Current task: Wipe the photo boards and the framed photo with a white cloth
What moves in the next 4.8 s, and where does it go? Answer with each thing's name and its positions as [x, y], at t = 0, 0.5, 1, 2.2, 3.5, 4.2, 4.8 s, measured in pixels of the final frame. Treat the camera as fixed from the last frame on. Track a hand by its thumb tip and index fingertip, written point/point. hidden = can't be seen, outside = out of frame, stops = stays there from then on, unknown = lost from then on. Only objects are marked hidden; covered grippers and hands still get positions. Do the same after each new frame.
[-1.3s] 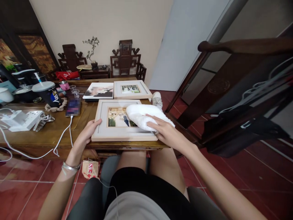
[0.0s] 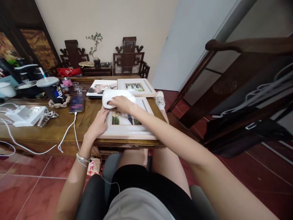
white cloth: [118, 97] [148, 97] [153, 106] [129, 122] [158, 124] [138, 98] [142, 122]
right hand: [115, 106]/[109, 105] [152, 105]/[141, 105] [163, 117]/[148, 117] [131, 135]/[119, 135] [171, 141]/[149, 138] [139, 108]/[127, 106] [148, 137]/[129, 133]

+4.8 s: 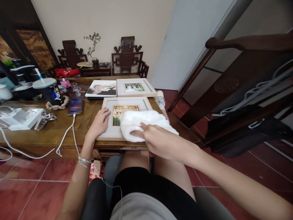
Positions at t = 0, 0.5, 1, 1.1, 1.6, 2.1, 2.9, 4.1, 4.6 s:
white cloth: [144, 123] [139, 98] [134, 123] [132, 117] [125, 108] [149, 121] [170, 120] [148, 95] [158, 118]
left hand: [109, 117]/[112, 112] [109, 117]/[111, 111] [107, 117]/[111, 111] [107, 117]/[112, 111] [108, 109]/[108, 101] [106, 117]/[112, 110] [107, 116]/[113, 112] stops
right hand: [151, 139]/[130, 135] [136, 110]/[125, 106] [141, 137]/[122, 135] [135, 129]/[118, 126] [117, 120]/[112, 122] [156, 133]/[138, 137] [180, 136]/[158, 139] [150, 103]/[141, 105] [168, 125]/[153, 128]

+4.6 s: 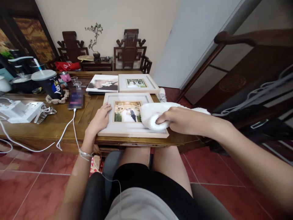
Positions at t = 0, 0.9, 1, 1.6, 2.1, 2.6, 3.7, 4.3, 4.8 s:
white cloth: [161, 114] [165, 121] [165, 124] [148, 93] [153, 121] [143, 93] [137, 97] [128, 103] [127, 112]
left hand: [107, 113]/[114, 108] [106, 113]/[113, 107] [106, 113]/[114, 107] [106, 113]/[113, 107] [106, 113]/[114, 107] [106, 113]/[114, 108] [106, 112]/[114, 107] [109, 109]/[113, 103] [109, 104]/[112, 101]
right hand: [171, 122]/[155, 125] [179, 137]/[156, 139] [175, 140]/[154, 139] [144, 103]/[137, 102] [161, 135]/[142, 136] [143, 104]/[132, 99] [137, 109]/[123, 105] [127, 114]/[116, 110] [123, 124]/[116, 125]

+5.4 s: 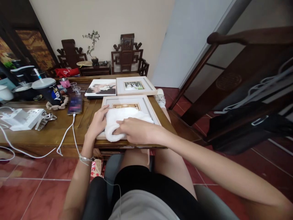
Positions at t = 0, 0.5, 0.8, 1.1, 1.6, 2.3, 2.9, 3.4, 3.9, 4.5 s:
white cloth: [125, 121] [154, 121] [135, 122] [173, 120] [146, 93] [137, 94] [159, 111] [152, 97] [158, 120] [159, 113]
right hand: [128, 134]/[117, 139] [161, 131]/[146, 139] [140, 134]/[126, 138] [180, 136]/[161, 139] [147, 102]/[137, 100] [137, 102]/[130, 105] [165, 120]/[149, 123] [157, 106]/[143, 108] [176, 131]/[154, 134] [170, 125]/[150, 130]

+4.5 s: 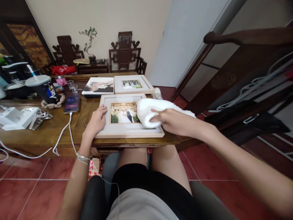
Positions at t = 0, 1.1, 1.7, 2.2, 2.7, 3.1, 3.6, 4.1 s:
white cloth: [157, 112] [162, 119] [128, 113] [123, 100] [127, 114] [129, 93] [132, 122] [128, 93]
right hand: [168, 123]/[148, 128] [171, 132]/[152, 137] [130, 121]/[119, 124] [120, 112]/[113, 112] [132, 125]/[118, 127] [126, 104]/[118, 102] [141, 133]/[123, 138] [132, 102]/[120, 100]

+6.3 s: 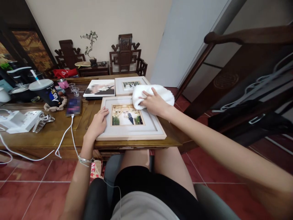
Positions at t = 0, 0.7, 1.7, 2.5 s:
white cloth: [151, 96] [135, 91] [151, 98] [152, 100]
right hand: [149, 103]/[140, 105] [141, 102]/[127, 100] [154, 106]/[143, 110] [156, 108]/[144, 112]

